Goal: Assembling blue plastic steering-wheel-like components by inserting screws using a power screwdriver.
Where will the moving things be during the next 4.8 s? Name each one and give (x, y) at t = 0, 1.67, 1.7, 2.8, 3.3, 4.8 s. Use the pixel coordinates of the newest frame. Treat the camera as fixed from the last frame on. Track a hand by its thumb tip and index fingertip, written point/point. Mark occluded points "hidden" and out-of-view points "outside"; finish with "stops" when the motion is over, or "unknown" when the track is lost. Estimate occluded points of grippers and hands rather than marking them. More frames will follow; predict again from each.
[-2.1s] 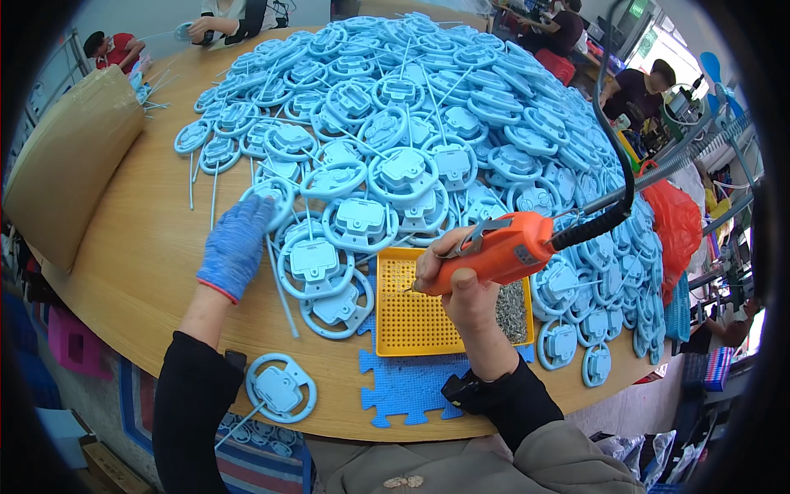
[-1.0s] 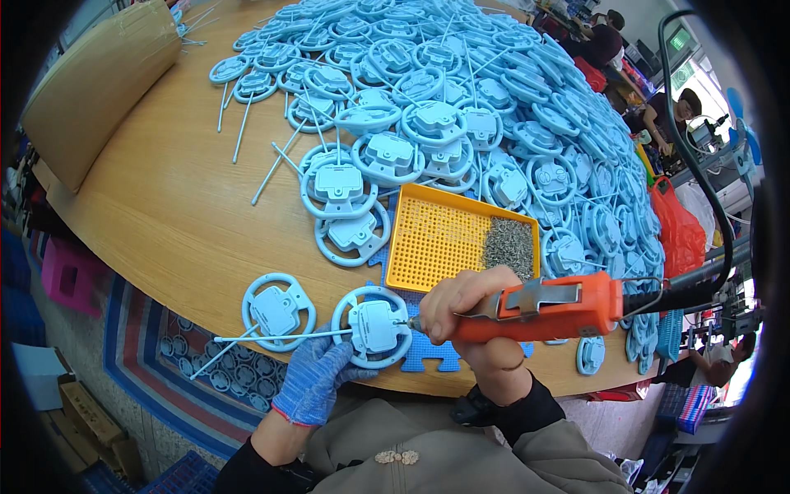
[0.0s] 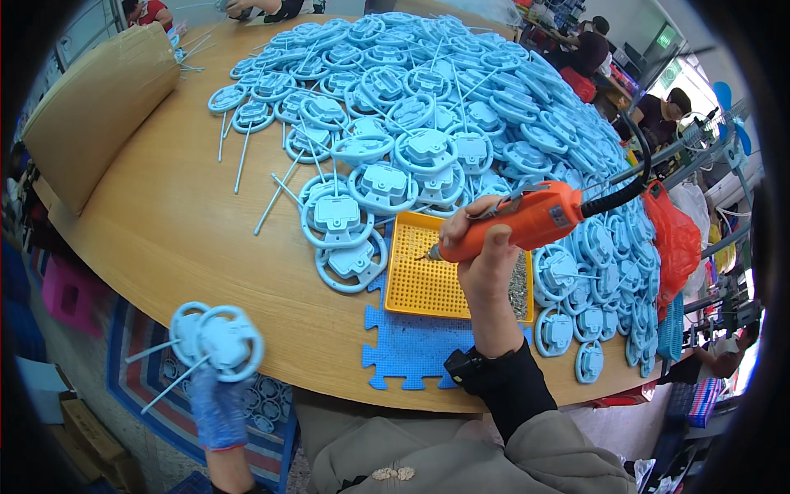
orange power screwdriver: (516, 221) (491, 383) (490, 382) (521, 373) (509, 373) (523, 374)
blue plastic steering wheel: (337, 216) (371, 351) stops
left hand: (209, 365)/(214, 342) (383, 372)/(361, 329) (383, 372)/(361, 329) (388, 377)/(388, 362) (388, 371)/(375, 329) (389, 382)/(386, 370)
right hand: (504, 233)/(473, 208) (430, 425)/(408, 372) (431, 428)/(408, 374) (535, 430)/(453, 363) (484, 448)/(427, 367) (538, 433)/(453, 369)

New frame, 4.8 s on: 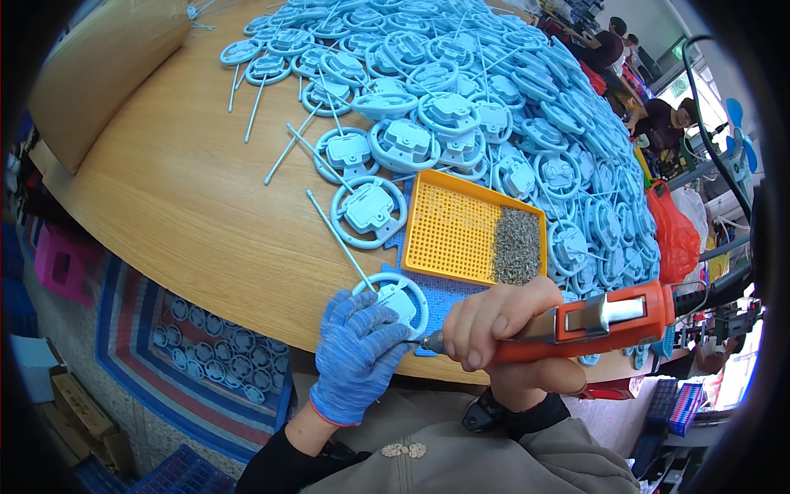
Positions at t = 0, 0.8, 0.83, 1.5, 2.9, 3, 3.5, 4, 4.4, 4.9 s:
orange power screwdriver: (578, 326) (544, 325) (544, 324) (539, 337) (548, 335) (557, 325) (590, 339) (595, 359) (588, 352) (578, 349)
left hand: (406, 348)/(405, 334) (410, 336)/(398, 293) (410, 336)/(398, 293) (411, 334)/(398, 296) (412, 336)/(396, 297) (408, 338)/(393, 304) (403, 376)/(402, 360) (404, 389)/(405, 367) (404, 369)/(403, 350) (417, 357)/(401, 311)
right hand: (591, 390)/(504, 322) (518, 400)/(455, 316) (516, 403)/(454, 317) (481, 367)/(455, 329) (499, 416)/(452, 329) (534, 413)/(473, 326) (627, 394)/(539, 358) (619, 416)/(535, 384) (604, 413)/(525, 365) (580, 415)/(501, 344)

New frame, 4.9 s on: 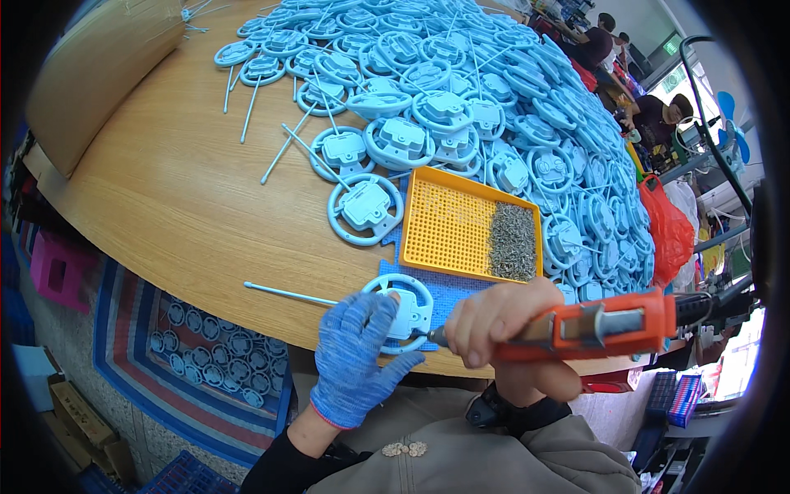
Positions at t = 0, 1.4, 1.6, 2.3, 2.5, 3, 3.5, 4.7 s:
orange power screwdriver: (578, 330) (531, 288) (530, 291) (548, 184) (544, 182) (540, 180) (601, 241) (593, 279)
blue plastic steering wheel: (365, 207) (365, 207) (365, 207) (370, 207) (369, 210) (369, 220) (394, 298) (406, 302)
left hand: (417, 351)/(400, 305) (426, 337)/(405, 291) (427, 335)/(407, 291) (341, 225)/(376, 187) (341, 240)/(365, 193) (353, 250)/(365, 189) (401, 327)/(397, 264) (432, 337)/(430, 301)
right hand: (584, 395)/(503, 329) (494, 335)/(455, 309) (488, 344)/(456, 295) (527, 185)/(504, 170) (516, 184)/(505, 170) (514, 180)/(503, 166) (607, 291)/(530, 218) (611, 333)/(524, 281)

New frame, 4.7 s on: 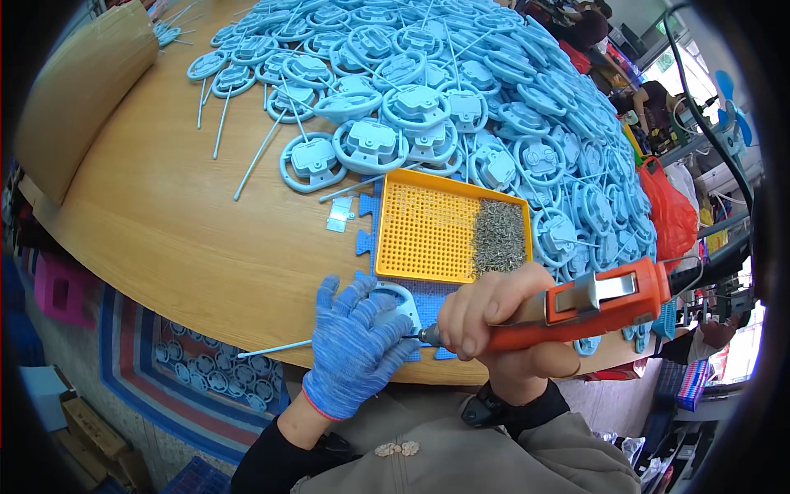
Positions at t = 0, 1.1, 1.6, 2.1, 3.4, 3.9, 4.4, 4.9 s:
orange power screwdriver: (574, 308) (632, 360) (561, 314) (536, 310) (558, 209) (526, 182) (518, 180) (576, 328)
blue plastic steering wheel: (370, 144) (370, 144) (370, 144) (370, 144) (370, 144) (325, 187) (387, 331) (400, 319)
blue plastic steering wheel: (348, 105) (348, 105) (348, 105) (348, 105) (347, 100) (307, 142) (288, 259) (288, 259)
left hand: (413, 349)/(407, 313) (410, 389)/(418, 373) (410, 347)/(385, 288) (410, 330)/(400, 303) (359, 168)/(382, 108) (305, 203)/(318, 154) (399, 356)/(400, 313) (416, 343)/(404, 289)
right hand: (590, 372)/(493, 306) (640, 415)/(568, 402) (544, 382)/(473, 303) (504, 369)/(453, 299) (551, 237)/(501, 196) (503, 200)/(474, 173) (482, 191)/(466, 171) (557, 409)/(496, 325)

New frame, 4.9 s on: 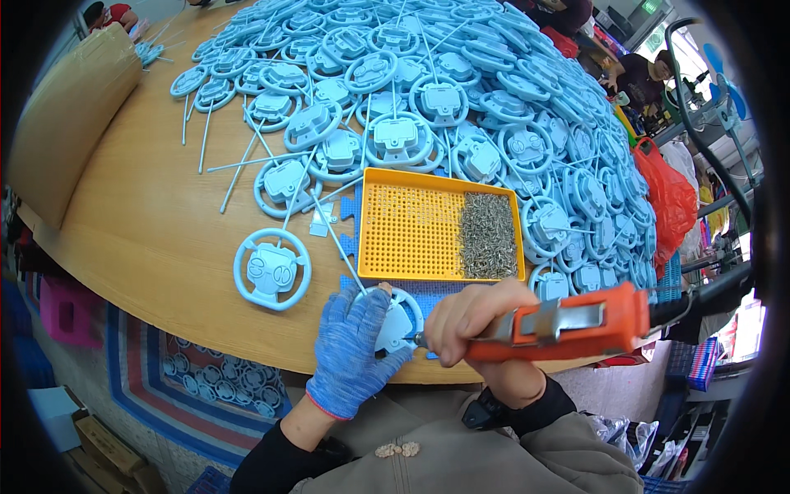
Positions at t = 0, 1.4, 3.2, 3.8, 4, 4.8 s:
orange power screwdriver: (555, 327) (471, 160) (492, 366) (516, 174) (513, 162) (570, 184)
blue plastic steering wheel: (272, 268) (272, 268) (355, 324) hidden hidden hidden
left hand: (405, 344)/(387, 291) (258, 361)/(220, 318) (349, 344)/(351, 319) (294, 408)/(293, 375) (284, 203)/(275, 164) (347, 115)/(329, 83)
right hand: (536, 416)/(468, 327) (430, 172)/(416, 152) (435, 442)/(395, 371) (516, 207)/(450, 173) (505, 185)/(457, 161) (557, 206)/(503, 182)

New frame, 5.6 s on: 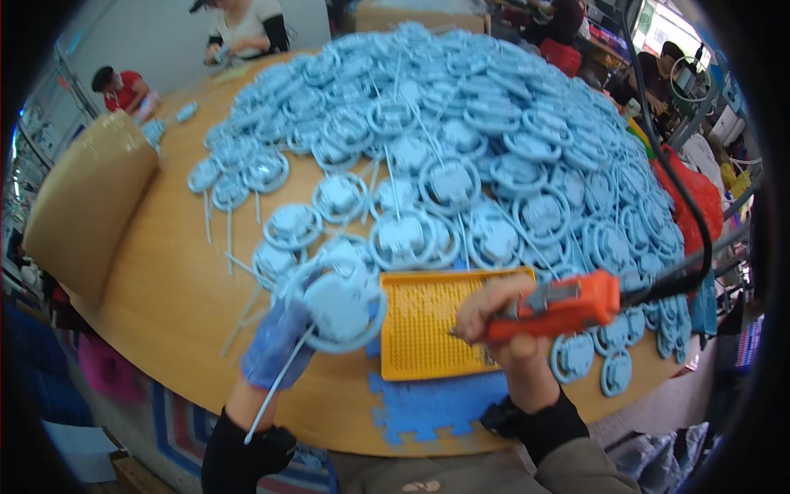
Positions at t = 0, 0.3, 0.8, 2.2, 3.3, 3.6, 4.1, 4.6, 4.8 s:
orange power screwdriver: (549, 309) (499, 311) (475, 290) (489, 392) (469, 298) (482, 455) (446, 473) (454, 476) (467, 469)
blue plastic steering wheel: (339, 304) (393, 418) (402, 415) (384, 407) (308, 390) stops
blue plastic steering wheel: (305, 265) (305, 265) (305, 265) (305, 265) (314, 405) (363, 429) (367, 424) (350, 433) (353, 433)
left hand: (298, 295)/(328, 277) (389, 429)/(386, 400) (386, 457)/(367, 412) (401, 422)/(373, 391) (374, 406)/(346, 368) (408, 423)/(366, 391) (409, 413)/(381, 382) (407, 431)/(376, 403) (403, 434)/(391, 418)
right hand: (522, 353)/(485, 302) (462, 349)/(437, 297) (428, 320)/(428, 286) (469, 440)/(426, 388) (431, 325)/(422, 279) outside/(425, 436) outside/(382, 453) outside/(400, 447) outside/(415, 449)

